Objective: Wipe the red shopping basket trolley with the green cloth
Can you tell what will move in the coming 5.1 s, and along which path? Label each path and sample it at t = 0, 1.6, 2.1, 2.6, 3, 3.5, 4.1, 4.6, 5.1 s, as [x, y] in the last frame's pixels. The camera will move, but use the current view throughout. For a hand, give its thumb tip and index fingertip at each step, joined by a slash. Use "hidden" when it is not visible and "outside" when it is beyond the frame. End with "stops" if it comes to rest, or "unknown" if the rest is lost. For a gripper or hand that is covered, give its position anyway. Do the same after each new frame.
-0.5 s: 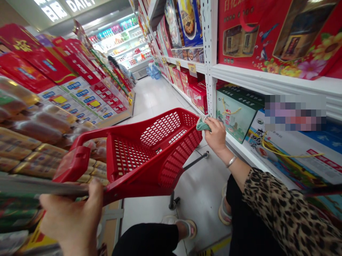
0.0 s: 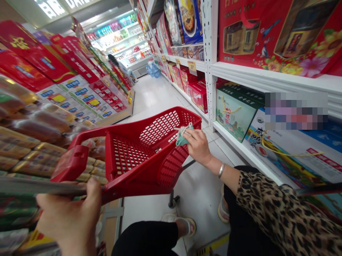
green cloth: [183, 136] [176, 150] [193, 130] [168, 159] [157, 179] [179, 153] [199, 129] [192, 136] [175, 158]
left hand: [96, 180]/[64, 193] [95, 181]/[63, 183] unknown
right hand: [189, 141]/[180, 135] [180, 152]/[171, 153] [199, 135]/[191, 129] [171, 162]/[164, 162] [157, 184]/[157, 186] [180, 154]/[174, 155] [204, 134]/[197, 129] [198, 140]/[191, 135] [179, 161]/[171, 159]

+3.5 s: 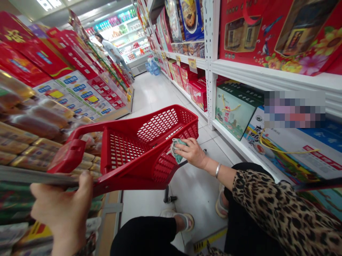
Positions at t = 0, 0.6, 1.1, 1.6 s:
green cloth: [178, 149] [198, 127] [191, 133] [174, 154]
right hand: [180, 151]/[174, 152] [203, 131]/[196, 126] [198, 138]/[190, 132] [178, 157]/[171, 156]

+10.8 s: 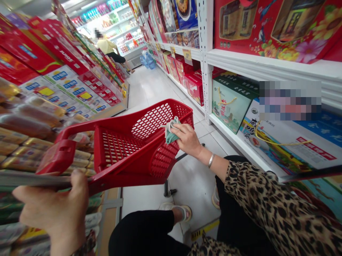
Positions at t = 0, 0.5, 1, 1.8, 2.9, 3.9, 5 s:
green cloth: [172, 131] [172, 131] [179, 123] [172, 130] [149, 141] [165, 135] [174, 125]
right hand: [178, 135]/[167, 131] [179, 135]/[168, 131] [186, 129]/[176, 123] [178, 134]/[169, 130] [156, 145]/[145, 142] [171, 137]/[161, 134] [178, 130]/[172, 123]

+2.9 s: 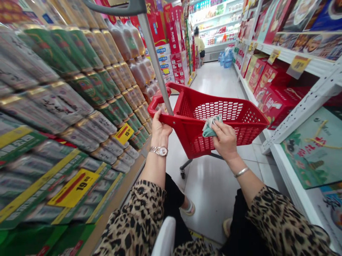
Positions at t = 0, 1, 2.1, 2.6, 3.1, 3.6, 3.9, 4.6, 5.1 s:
green cloth: [211, 127] [227, 130] [241, 127] [209, 128] [188, 130] [193, 129] [198, 130] [224, 126] [248, 123]
left hand: [160, 108]/[161, 111] [163, 113]/[161, 117] [164, 114]/[163, 118] [164, 114]/[163, 117] [164, 115]/[163, 118] [164, 115]/[163, 119] [164, 115]/[164, 117] [165, 116]/[164, 119] [165, 117]/[164, 120]
right hand: [215, 133]/[208, 125] [231, 136]/[224, 128] [241, 134]/[239, 124] [213, 135]/[207, 125] [191, 136]/[185, 129] [196, 134]/[189, 128] [202, 134]/[195, 127] [227, 133]/[223, 122] [249, 128]/[248, 118]

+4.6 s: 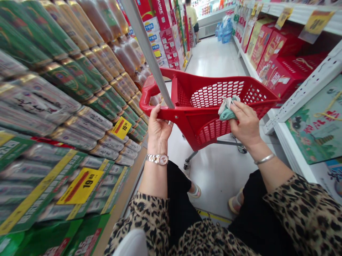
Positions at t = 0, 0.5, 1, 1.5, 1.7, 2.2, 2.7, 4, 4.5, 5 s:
red shopping basket trolley: [210, 108] [210, 109] [210, 108] [209, 107] [208, 108] [205, 106] [201, 108] hidden hidden [197, 105]
green cloth: [228, 109] [254, 103] [252, 104] [210, 116] [194, 122] [201, 125] [219, 123] [225, 112] [208, 122] [198, 136]
left hand: [160, 104]/[160, 107] [161, 105]/[159, 109] [160, 105]/[159, 109] [160, 106]/[160, 110] [159, 106]/[160, 110] [159, 107]/[155, 112] [152, 110]/[148, 113] unknown
right hand: [231, 116]/[226, 104] [255, 108]/[253, 98] [252, 110]/[249, 101] [213, 122]/[205, 114] [198, 127]/[189, 123] [202, 129]/[195, 128] [220, 127]/[213, 125] [228, 118]/[219, 111] [212, 125]/[202, 118] [200, 140]/[192, 139]

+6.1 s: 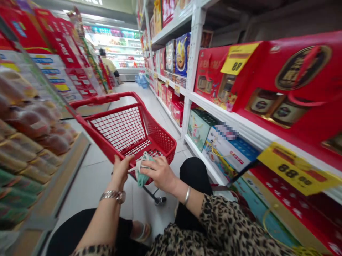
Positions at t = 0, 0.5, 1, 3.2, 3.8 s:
red shopping basket trolley: [133, 139] [132, 143] [133, 150] hidden [136, 152]
green cloth: [143, 169] [163, 159] [160, 165] [158, 166] [160, 181]
left hand: [136, 155]/[127, 151] [126, 159]/[123, 154] [121, 175]/[111, 165] unknown
right hand: [149, 172]/[140, 171] [166, 162]/[157, 160] [165, 167]/[154, 166] [164, 172]/[153, 170] [160, 190]/[154, 193]

